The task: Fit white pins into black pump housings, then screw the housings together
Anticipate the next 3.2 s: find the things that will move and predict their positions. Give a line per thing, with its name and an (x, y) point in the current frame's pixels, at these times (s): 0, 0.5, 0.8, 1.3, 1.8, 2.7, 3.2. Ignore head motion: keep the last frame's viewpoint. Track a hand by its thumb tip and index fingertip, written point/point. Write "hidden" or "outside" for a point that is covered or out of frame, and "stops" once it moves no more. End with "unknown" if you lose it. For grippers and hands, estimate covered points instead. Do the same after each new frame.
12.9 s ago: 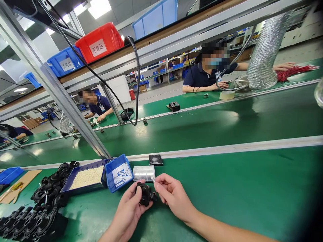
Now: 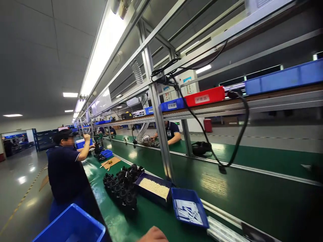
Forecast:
left hand: outside (178, 198)/(178, 194) unknown

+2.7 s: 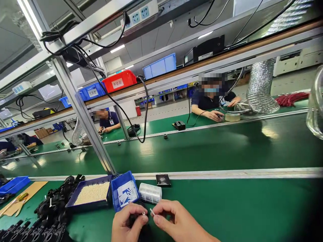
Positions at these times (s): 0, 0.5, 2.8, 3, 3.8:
white pin: (152, 212) (151, 217) hidden hidden (155, 220)
black pump housing: (135, 220) (135, 220) hidden (151, 213) (154, 213)
right hand: (154, 218)/(153, 222) (156, 225)/(147, 209) unknown

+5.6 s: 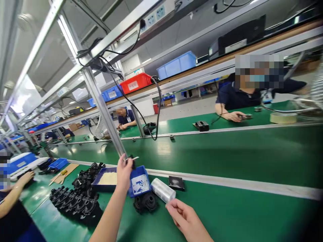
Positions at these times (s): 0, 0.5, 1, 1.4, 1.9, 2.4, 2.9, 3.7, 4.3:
white pin: hidden hidden hidden hidden (174, 213) (171, 215) (171, 216) (173, 210) (174, 205)
small white ring: hidden hidden hidden hidden (167, 207) (168, 213) (168, 215) hidden hidden
left hand: (131, 159)/(126, 153) (109, 165)/(101, 160) (123, 172)/(120, 172) (120, 169)/(119, 168) (164, 208)/(163, 194) (167, 213)/(162, 195) (167, 214)/(162, 195) (168, 222)/(175, 210) (152, 224)/(164, 205)

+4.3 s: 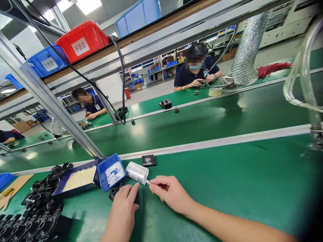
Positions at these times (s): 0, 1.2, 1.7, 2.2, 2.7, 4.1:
white pin: (148, 183) (147, 193) (148, 193) (147, 193) hidden (147, 146)
black pump housing: hidden (141, 191) (142, 191) (142, 192) (142, 180) (141, 146)
left hand: (131, 205)/(140, 184) (140, 192)/(129, 169) (143, 198)/(132, 172) (139, 197)/(129, 169) (140, 176)/(136, 162) (140, 140)/(133, 134)
right hand: (149, 185)/(148, 191) (150, 196)/(156, 205) (149, 196)/(156, 204) (147, 195)/(152, 202) (150, 182)/(147, 180) (166, 160)/(156, 167)

